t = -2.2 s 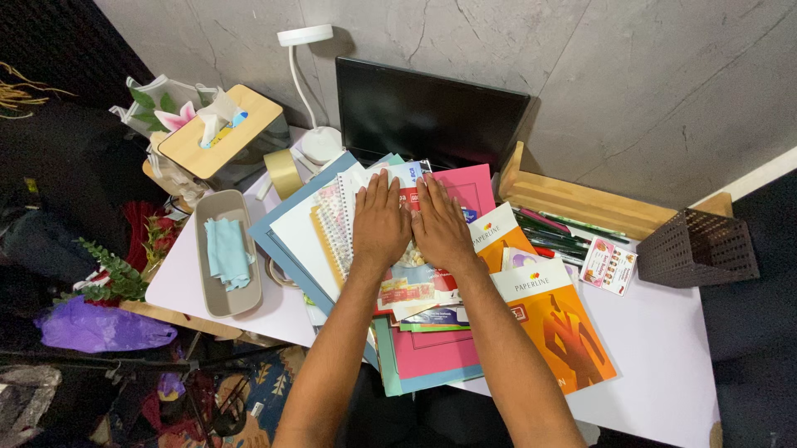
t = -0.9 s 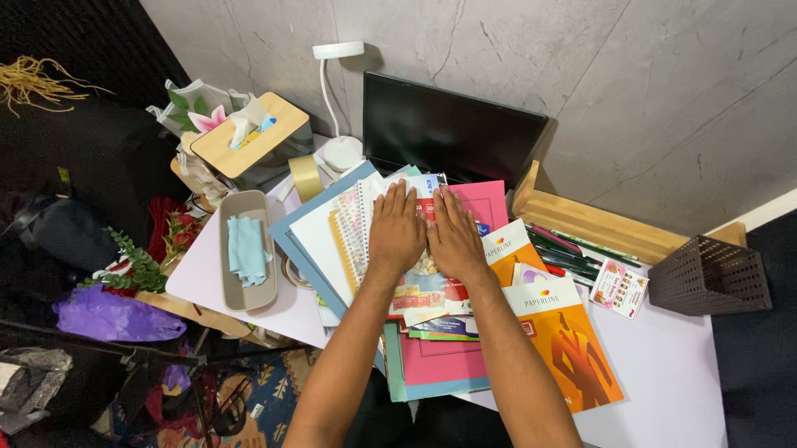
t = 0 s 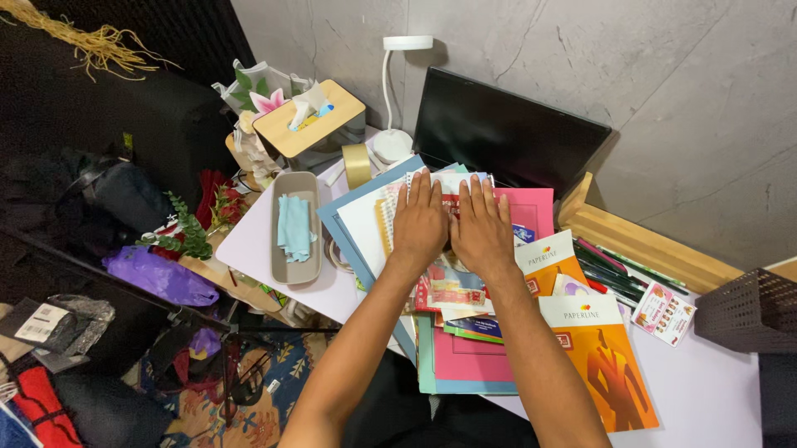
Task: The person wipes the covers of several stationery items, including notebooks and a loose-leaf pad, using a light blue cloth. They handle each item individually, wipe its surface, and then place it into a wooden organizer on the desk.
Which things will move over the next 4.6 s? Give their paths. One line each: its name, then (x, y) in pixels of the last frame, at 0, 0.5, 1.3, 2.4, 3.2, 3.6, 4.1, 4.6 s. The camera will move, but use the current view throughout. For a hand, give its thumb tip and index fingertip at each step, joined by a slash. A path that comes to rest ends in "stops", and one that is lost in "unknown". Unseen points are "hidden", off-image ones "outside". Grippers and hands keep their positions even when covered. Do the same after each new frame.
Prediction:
light blue cloth: (294, 228) (294, 228) (286, 216) (487, 208) (458, 205) (465, 238) (461, 238) (459, 201)
left hand: (444, 211)/(434, 182) (349, 219)/(331, 188) (275, 227)/(269, 224) (441, 202)/(442, 191) stops
right hand: (452, 218)/(465, 184) (357, 222)/(365, 186) (303, 229)/(308, 189) (511, 220)/(495, 201) (478, 217)/(464, 197) (482, 259)/(464, 234) (479, 257)/(461, 231) (470, 211)/(457, 193)

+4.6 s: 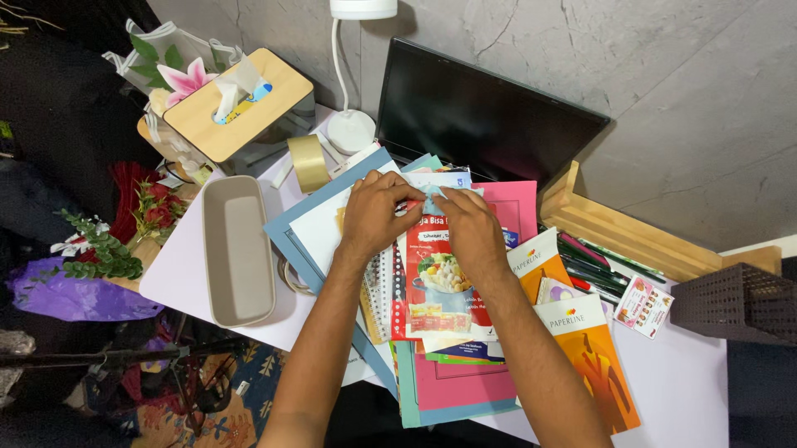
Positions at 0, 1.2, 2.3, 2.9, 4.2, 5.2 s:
light blue cloth: (438, 199) (449, 203) (458, 271) (453, 206) (446, 202) (453, 215)
red food flyer booklet: (442, 270) (442, 270) (442, 270) (442, 270) (449, 257) (452, 254)
right hand: (453, 216)/(438, 195) (459, 232)/(440, 203) (484, 308)/(460, 274) (466, 236)/(445, 205) (458, 232)/(439, 202) (462, 252)/(443, 219)

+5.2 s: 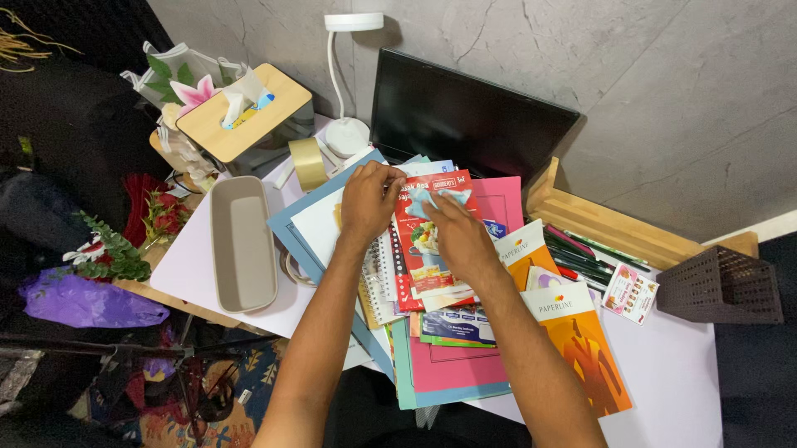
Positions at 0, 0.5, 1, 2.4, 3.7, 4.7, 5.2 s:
light blue cloth: (436, 200) (427, 233) (456, 230) (441, 193) (456, 197) (443, 209) (451, 240)
red food flyer booklet: (436, 236) (440, 236) (440, 237) (439, 237) (445, 237) (450, 235) (454, 239)
right hand: (445, 235)/(426, 204) (447, 264)/(420, 236) (471, 258)/(450, 229) (454, 217)/(434, 192) (466, 224)/(447, 196) (452, 235)/(435, 208) (464, 268)/(446, 240)

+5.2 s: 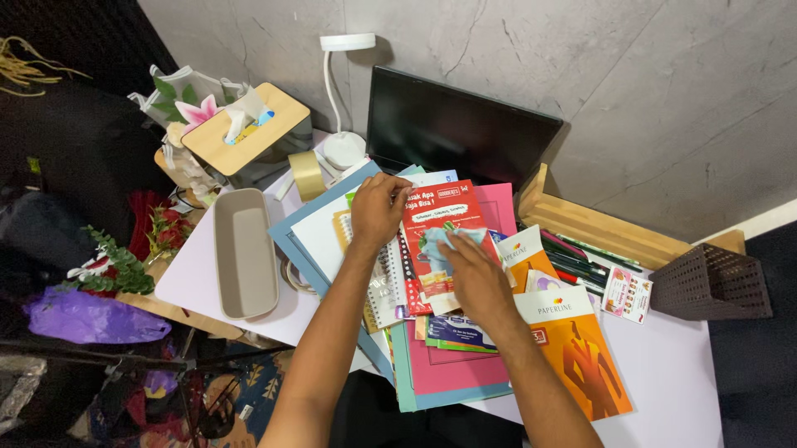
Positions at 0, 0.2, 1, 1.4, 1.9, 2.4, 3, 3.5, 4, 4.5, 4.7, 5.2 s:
light blue cloth: (446, 243) (451, 209) (425, 240) (471, 237) (463, 256) (419, 225) (444, 207) (431, 267) (452, 220) (454, 257) (464, 229) (427, 259)
right hand: (459, 270)/(441, 243) (462, 233)/(443, 210) (441, 268)/(417, 246) (479, 267)/(463, 236) (470, 288)/(461, 254) (427, 253)/(411, 227) (449, 231)/(438, 207) (442, 298)/(424, 269) (455, 246)/(442, 218) (463, 289)/(451, 260) (467, 254)/(455, 226) (437, 292)/(417, 261)

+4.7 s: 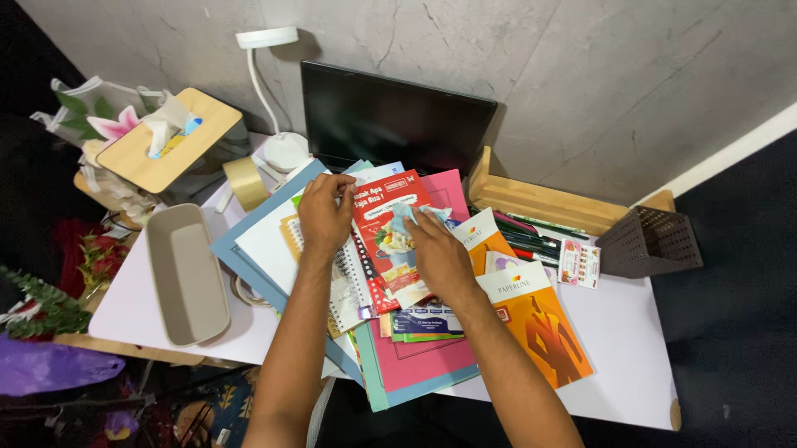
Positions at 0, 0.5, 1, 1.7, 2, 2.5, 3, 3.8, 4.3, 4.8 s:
light blue cloth: (417, 219) (386, 254) (385, 188) (419, 214) (377, 216) (421, 216) (377, 246) (377, 254) (460, 237) (503, 272)
left hand: (353, 186)/(351, 184) (348, 187)/(345, 185) (346, 187)/(344, 183) (349, 187)/(347, 185) (348, 188)/(347, 183) (350, 188)/(347, 186) (346, 188)/(343, 182) (348, 186)/(345, 181) (356, 187)/(353, 182) (366, 204)/(363, 175)
right hand: (424, 243)/(408, 218) (398, 286)/(373, 259) (398, 211)/(375, 190) (427, 240)/(408, 215) (392, 243)/(369, 220) (430, 241)/(412, 215) (394, 279)/(367, 250) (389, 282)/(364, 259) (475, 270)/(459, 242) (507, 304)/(505, 279)

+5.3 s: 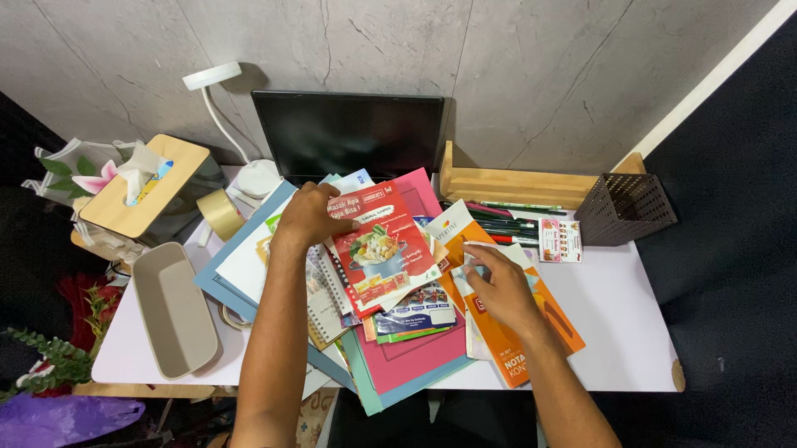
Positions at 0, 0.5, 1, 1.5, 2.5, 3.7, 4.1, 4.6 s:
light blue cloth: (486, 264) (532, 282) stops
red food flyer booklet: (382, 243) (381, 245) (400, 236) (412, 233) (514, 134) (515, 126) stops
red loose-leaf paper pack: (350, 286) (414, 306) (415, 307) (405, 292) (396, 261) stops
left hand: (355, 229)/(335, 192) (356, 245)/(330, 198) (373, 235)/(336, 200) (377, 246)/(357, 199) (477, 125)/(469, 122) (487, 107)/(471, 94) (481, 112)/(468, 90) (482, 113)/(469, 98)
right hand: (466, 270)/(466, 246) (446, 261)/(450, 235) (456, 253)/(455, 230) (464, 255)/(468, 245) (536, 188)/(539, 180) (532, 138)/(535, 135) (541, 132)/(543, 128) (549, 130)/(565, 119)

